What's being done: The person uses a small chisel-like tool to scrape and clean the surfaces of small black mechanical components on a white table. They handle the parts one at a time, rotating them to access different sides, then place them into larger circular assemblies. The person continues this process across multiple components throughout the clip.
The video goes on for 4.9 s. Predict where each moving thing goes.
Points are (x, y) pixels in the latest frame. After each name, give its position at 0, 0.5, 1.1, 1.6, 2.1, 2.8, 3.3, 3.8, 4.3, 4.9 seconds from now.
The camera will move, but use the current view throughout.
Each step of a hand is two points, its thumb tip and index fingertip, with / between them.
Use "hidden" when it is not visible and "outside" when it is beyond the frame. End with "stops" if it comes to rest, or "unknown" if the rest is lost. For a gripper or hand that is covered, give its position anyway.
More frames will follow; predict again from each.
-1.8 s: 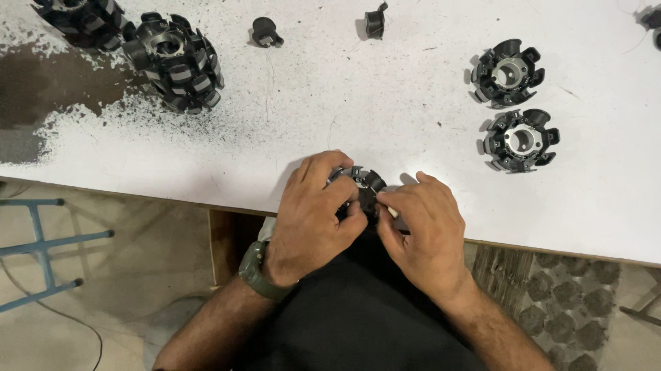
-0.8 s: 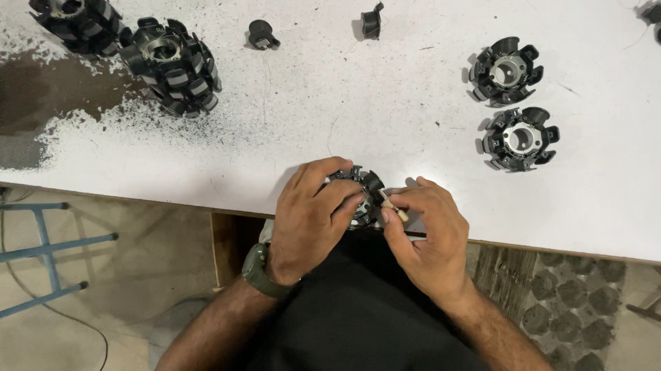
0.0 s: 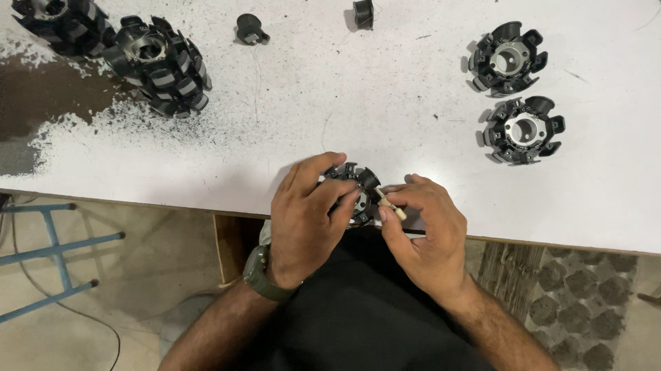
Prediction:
small scraper blade with cream handle: (391, 206) (388, 206) (386, 206) (383, 206) (393, 207) (392, 203) (394, 195) (387, 200) (386, 194) (386, 194)
left hand: (357, 194)/(348, 188) (358, 196)/(349, 189) (359, 195)/(349, 187) (355, 197)/(346, 191) (343, 193)/(337, 191) (346, 186)/(337, 181) (353, 183)/(350, 167) (343, 192)/(338, 187) (343, 182)/(352, 174) (333, 180)/(332, 177)
right hand: (384, 209)/(392, 198) (381, 209)/(388, 201) (377, 207)/(383, 199) (373, 208)/(377, 195) (384, 204)/(388, 195) (383, 203)/(386, 194) (384, 193)/(393, 185) (373, 196)/(381, 188) stops

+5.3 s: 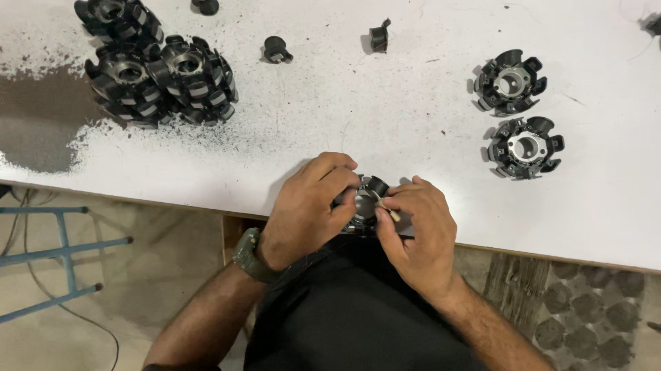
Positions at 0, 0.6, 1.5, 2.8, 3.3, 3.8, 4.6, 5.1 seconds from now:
small scraper blade with cream handle: (390, 211) (390, 209) (411, 209) (461, 186) (399, 208) (401, 212) stops
black stator core with metal hub: (362, 205) (361, 205) (378, 206) (591, 118) stops
black stator core with metal hub: (190, 68) (190, 68) (190, 68) (376, 191) stops
left hand: (353, 194)/(356, 182) (357, 198)/(358, 185) (359, 187)/(356, 179) (395, 227)/(397, 143) (376, 202)/(370, 183) (373, 202)/(373, 191) (377, 198)/(372, 193) (380, 194)/(375, 189)
right hand: (379, 210)/(387, 202) (382, 210)/(391, 203) (404, 208)/(408, 203) (458, 194)/(472, 185) (395, 213)/(403, 203) (396, 211)/(400, 202) (396, 210)/(404, 201) (399, 206)/(401, 196)

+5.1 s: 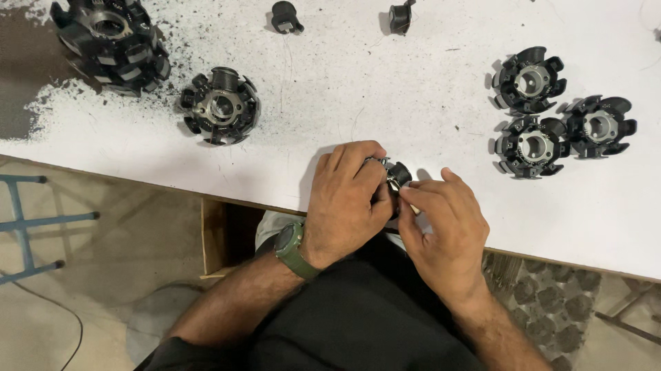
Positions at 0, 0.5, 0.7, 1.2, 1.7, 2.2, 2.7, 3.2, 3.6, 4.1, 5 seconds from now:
small scraper blade with cream handle: (410, 204) (415, 197) (412, 198) (406, 208) (401, 203) (397, 200) (497, 172) (484, 154) (425, 201) (406, 208) (408, 205)
black stator core with metal hub: (383, 188) (382, 193) (379, 191) (383, 195) (383, 196) (384, 195) (475, 160) (509, 133) stops
black stator core with metal hub: (220, 105) (220, 105) (220, 105) (220, 105) (220, 105) (220, 105) (220, 105) (374, 187) (377, 186) stops
left hand: (383, 186)/(378, 180) (376, 181)/(377, 164) (368, 177)/(367, 169) (371, 179)/(372, 170) (365, 188)/(360, 182) (366, 189)/(361, 184) (261, 124)/(166, 39) (379, 220)/(402, 136) (382, 198)/(388, 176) (377, 192)/(377, 180) (380, 190)/(377, 184)
right hand: (403, 200)/(408, 191) (406, 193)/(415, 185) (401, 193)/(413, 186) (393, 205)/(403, 196) (390, 203)/(398, 194) (386, 198)/(391, 192) (479, 172)/(497, 166) (480, 157)/(491, 149) (419, 207)/(433, 197) (397, 205)/(405, 195) (398, 204)/(409, 195)

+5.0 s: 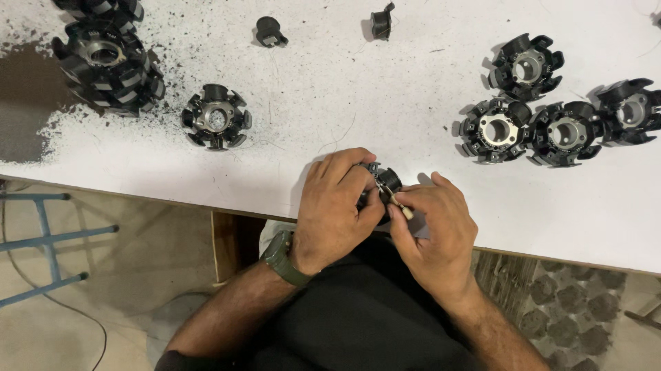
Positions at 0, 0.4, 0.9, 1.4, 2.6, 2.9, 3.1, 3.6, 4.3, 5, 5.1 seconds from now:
small scraper blade with cream handle: (402, 207) (403, 207) (407, 199) (408, 197) (400, 210) (397, 209) (412, 199) (454, 169) (420, 193) (396, 198) (395, 197)
black stator core with metal hub: (372, 193) (373, 192) (371, 194) (371, 193) (378, 202) (379, 201) (379, 201) (432, 7) stops
black stator core with metal hub: (217, 116) (217, 116) (217, 116) (217, 116) (217, 116) (217, 116) (217, 116) (217, 116) (365, 183) stops
left hand: (374, 193)/(370, 187) (373, 191)/(368, 185) (372, 191)/(363, 173) (363, 185)/(367, 171) (360, 195)/(359, 189) (361, 197)/(362, 190) (361, 201)/(364, 190) (261, 126)/(185, 76) (368, 194)/(372, 170) (364, 187)/(365, 174) (364, 186)/(365, 174)
right hand: (393, 207)/(402, 196) (394, 204)/(398, 195) (397, 197)/(409, 190) (396, 195)/(405, 188) (389, 208)/(396, 201) (385, 209)/(392, 201) (383, 197)/(390, 189) (450, 172)/(464, 170) (416, 199)/(430, 187) (388, 199)/(396, 189) (387, 198)/(392, 186)

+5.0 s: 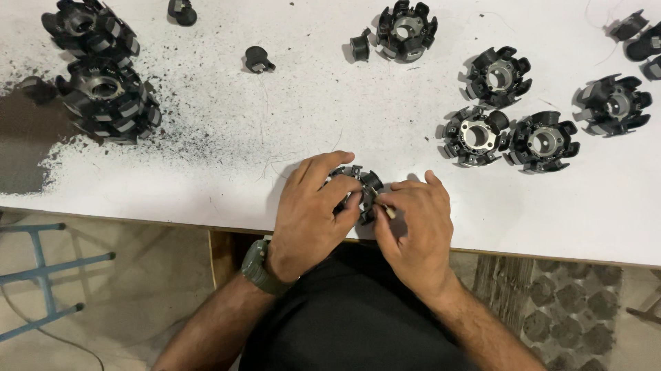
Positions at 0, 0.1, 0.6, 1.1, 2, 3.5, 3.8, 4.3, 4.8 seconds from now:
small scraper blade with cream handle: (385, 207) (384, 206) (386, 204) (383, 209) (391, 198) (381, 211) (394, 206) (425, 170) (425, 170)
black stator core with metal hub: (356, 195) (355, 195) (355, 195) (355, 197) (355, 196) (363, 206) (369, 206) (381, 207) (556, 126)
left hand: (354, 198)/(354, 186) (354, 197)/(354, 186) (358, 195)/(353, 190) (357, 196)/(352, 194) (352, 187)/(343, 177) (347, 202)/(348, 187) (343, 195)/(340, 186) (376, 169)/(362, 131) (436, 70)/(412, 54)
right hand: (378, 208)/(384, 198) (376, 207)/(380, 196) (378, 206)/(384, 195) (377, 207)/(380, 196) (380, 196)/(388, 187) (371, 205)/(374, 198) (385, 201)/(389, 193) (359, 241)/(376, 209) (516, 156)/(552, 143)

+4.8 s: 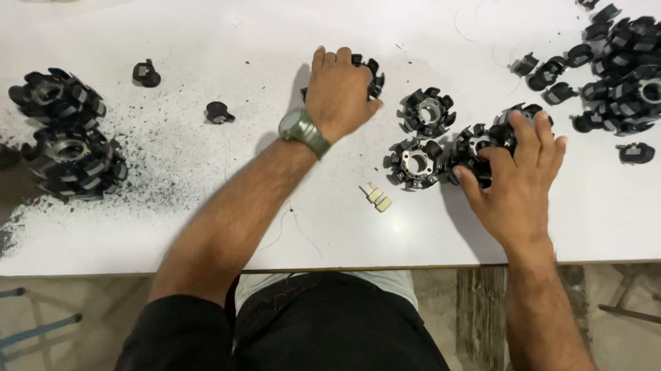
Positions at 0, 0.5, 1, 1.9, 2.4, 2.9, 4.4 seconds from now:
small scraper blade with cream handle: (376, 197) (376, 197) (376, 197) (376, 197) (388, 193) (313, 262) (345, 219)
black stator core with metal hub: (473, 165) (478, 181) (531, 124) hidden hidden hidden hidden
black stator core with metal hub: (416, 163) (416, 163) (439, 110) hidden hidden hidden hidden
black stator core with metal hub: (357, 80) (433, 162) (442, 97) hidden hidden hidden hidden
black stator core with metal hub: (483, 147) (491, 170) (547, 111) hidden hidden hidden hidden
black stator core with metal hub: (70, 155) (70, 155) (70, 155) (70, 155) (70, 155) (101, 147) (323, 229)
left hand: (381, 107)/(359, 95) (430, 201)/(425, 174) (442, 135)/(436, 103) (349, 214)/(350, 205) (292, 261)/(296, 222) (79, 153)/(85, 144) (326, 227)/(319, 216)
right hand: (458, 175)/(485, 161) (453, 198)/(480, 182) (504, 137)/(538, 120) (437, 220)/(442, 205) (396, 201)/(404, 187) (320, 266)/(324, 256) (345, 226)/(350, 210)

